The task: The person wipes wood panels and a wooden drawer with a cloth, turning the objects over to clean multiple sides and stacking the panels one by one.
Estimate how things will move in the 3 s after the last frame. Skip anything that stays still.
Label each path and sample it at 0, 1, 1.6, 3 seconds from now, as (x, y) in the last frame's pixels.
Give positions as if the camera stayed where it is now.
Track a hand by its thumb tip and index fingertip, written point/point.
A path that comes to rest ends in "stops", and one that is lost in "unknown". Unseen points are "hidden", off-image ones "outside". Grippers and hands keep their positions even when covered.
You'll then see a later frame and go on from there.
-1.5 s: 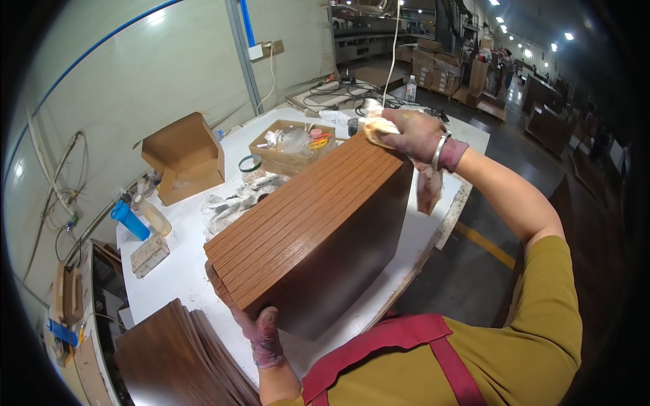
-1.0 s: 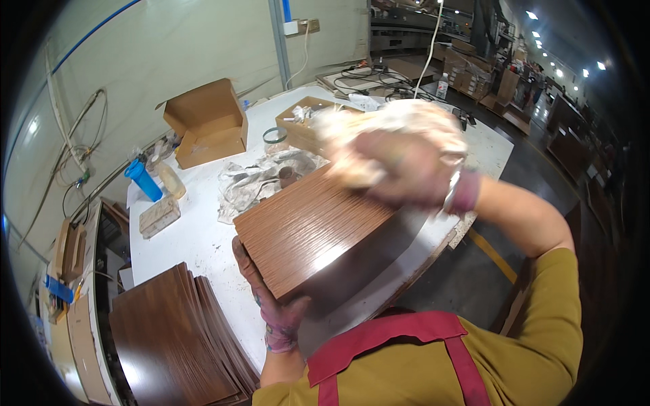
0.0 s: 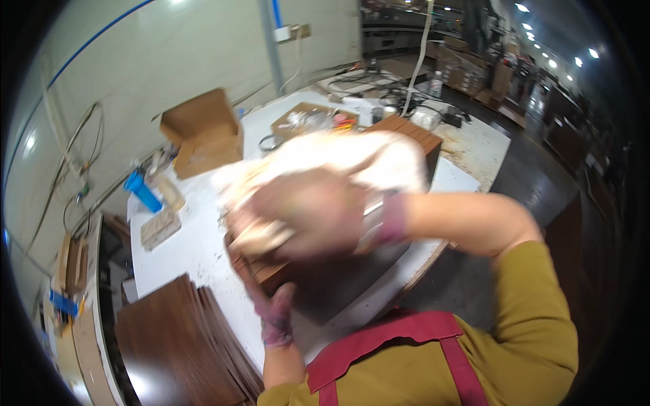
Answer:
stack of brown wood panels: (340, 266) (352, 239) (384, 206) (385, 208)
orange-stained white cloth: (320, 167) (360, 131) (410, 118) (370, 122)
left hand: (293, 286)/(230, 243) (312, 244)/(291, 179) (336, 260)/(305, 184) (356, 246)/(309, 171)
right hand: (272, 244)/(260, 214) (331, 173)/(327, 154) (390, 133)/(389, 126) (400, 133)/(370, 106)

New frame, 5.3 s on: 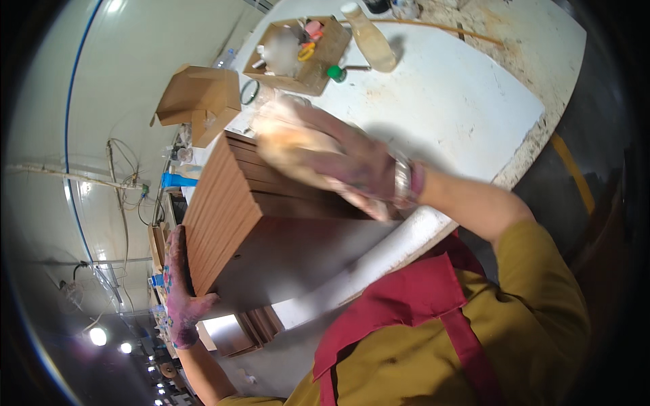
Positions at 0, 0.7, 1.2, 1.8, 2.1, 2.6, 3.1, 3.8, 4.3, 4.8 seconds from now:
stack of brown wood panels: (266, 225) (271, 225) (274, 224) (277, 226) (265, 237) (221, 281) (243, 226) (248, 237) (272, 231) (251, 243)
orange-stained white cloth: (295, 142) (367, 175) (400, 193) (396, 191) (321, 151) (235, 152) (305, 171) (278, 172) (315, 164) (412, 156)
left hand: (218, 295)/(179, 229) (209, 298)/(175, 229) (211, 296)/(174, 231) (217, 306)/(171, 235) (218, 308)/(174, 237) (232, 308)/(184, 227) (229, 289)/(188, 209) (238, 292)/(192, 213) (236, 288)/(193, 211) (253, 277)/(203, 201)
right hand: (312, 169)/(295, 143) (357, 192)/(349, 168) (388, 224)/(384, 202) (363, 181)/(357, 176) (307, 181)/(299, 153) (308, 221)/(279, 177) (345, 238)/(330, 199) (303, 209)/(286, 182) (308, 175)/(299, 152) (403, 139)/(394, 126)

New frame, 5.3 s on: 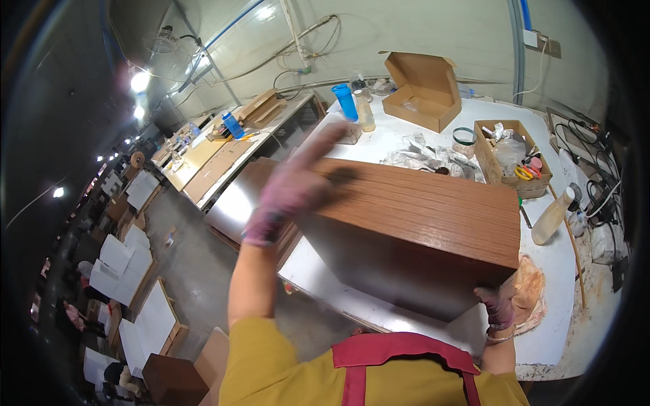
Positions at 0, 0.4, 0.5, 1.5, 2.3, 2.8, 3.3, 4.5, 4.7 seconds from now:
stack of brown wood panels: (406, 235) (413, 243) (422, 246) (347, 230) (379, 229) (383, 237) (369, 227) (389, 237) (390, 233)
orange-stained white cloth: (526, 294) (526, 294) (526, 294) (526, 294) (526, 294) (526, 294) (526, 294) (529, 280) (569, 232)
left hand: (343, 203)/(349, 143) (350, 240)/(358, 230) (356, 242)/(364, 232) (300, 219)/(304, 171) (281, 218)/(286, 183) (276, 222)/(280, 188) (293, 226)/(300, 182) (280, 205)/(284, 191) (286, 203)/(290, 183)
right hand: (464, 294)/(494, 244) (484, 300)/(502, 273) (495, 304)/(512, 278) (306, 206)/(318, 152) (306, 216)/(307, 161) (318, 198)/(315, 156) (537, 228)/(524, 216) (547, 278)/(548, 270) (601, 242)/(596, 220)

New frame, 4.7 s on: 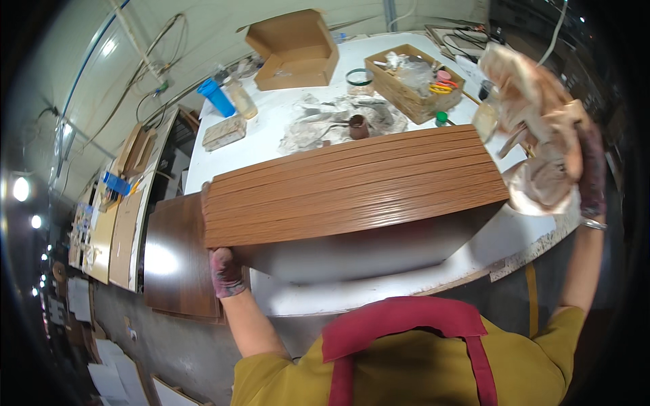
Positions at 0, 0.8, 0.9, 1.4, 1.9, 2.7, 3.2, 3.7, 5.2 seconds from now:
stack of brown wood panels: (355, 203) (295, 219) (316, 254) (299, 234) (317, 211) (302, 212) (318, 220) (351, 208) hidden
orange-stained white cloth: (536, 127) (378, 159) (270, 189) (273, 181) (382, 158) (470, 134) (354, 161) (501, 222) (329, 143)
left hand: (224, 233)/(213, 206) (243, 245)/(224, 176) (249, 241)/(233, 181) (250, 241)/(240, 183) (256, 241)/(237, 179) (241, 249)/(226, 178) (221, 245)/(226, 188) (227, 252)/(230, 197) unknown
right hand: (577, 128)/(561, 110) (371, 178)/(355, 154) (278, 196)/(271, 179) (271, 169)/(263, 164) (346, 163)/(341, 150) (431, 202)/(405, 173) (297, 186)/(282, 171) (462, 165)/(457, 140) (261, 234)/(252, 213)

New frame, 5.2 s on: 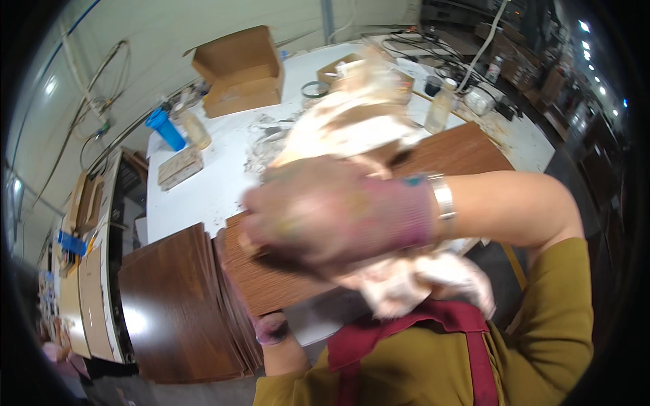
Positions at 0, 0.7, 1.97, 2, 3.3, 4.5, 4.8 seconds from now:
stack of brown wood panels: hidden (337, 238) (369, 235) (365, 239) (366, 240) (388, 216) (367, 221)
orange-stained white cloth: (355, 142) (421, 140) (484, 173) (488, 192) (505, 143) (506, 148) (456, 188)
right hand: (314, 251)/(297, 231) (422, 181)/(416, 170) (449, 162)/(443, 147) (438, 172)/(430, 156) (434, 164)/(432, 156) (499, 97)/(492, 102) (441, 152)/(451, 130)

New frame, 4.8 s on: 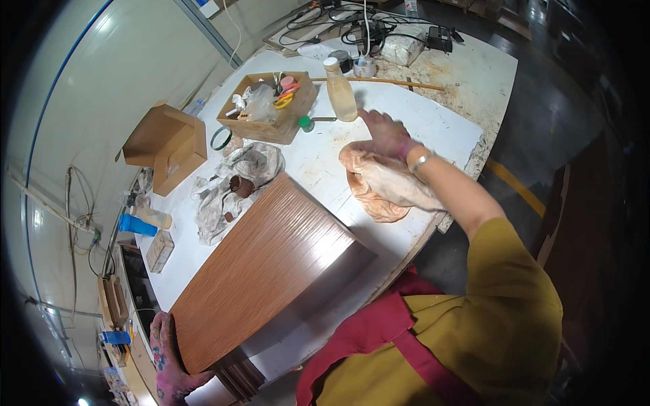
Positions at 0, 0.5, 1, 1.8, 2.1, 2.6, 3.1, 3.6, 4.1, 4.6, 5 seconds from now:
stack of brown wood panels: (272, 272) (273, 285) (280, 296) (276, 284) (276, 284) (277, 284) (280, 294) (281, 289) (260, 276) (222, 330) (221, 337)
orange-stained white cloth: (386, 183) (386, 183) (386, 183) (386, 183) (386, 183) (386, 183) (386, 183) (386, 183) (401, 144) (195, 290) (187, 293)
white-capped plastic bottle of yellowish liquid: (340, 93) (340, 93) (342, 94) (422, 132) (419, 135) (420, 147) (361, 90) (350, 89) stops
right hand: (357, 147)/(364, 112) (353, 112)/(365, 77) (333, 86)/(336, 75) (393, 159)/(396, 154) (393, 162)/(395, 156) (406, 162)/(403, 158) (354, 78)/(357, 68) (391, 133)/(388, 124) (419, 124)/(414, 91) (212, 298)/(198, 279) (214, 311)/(203, 293)

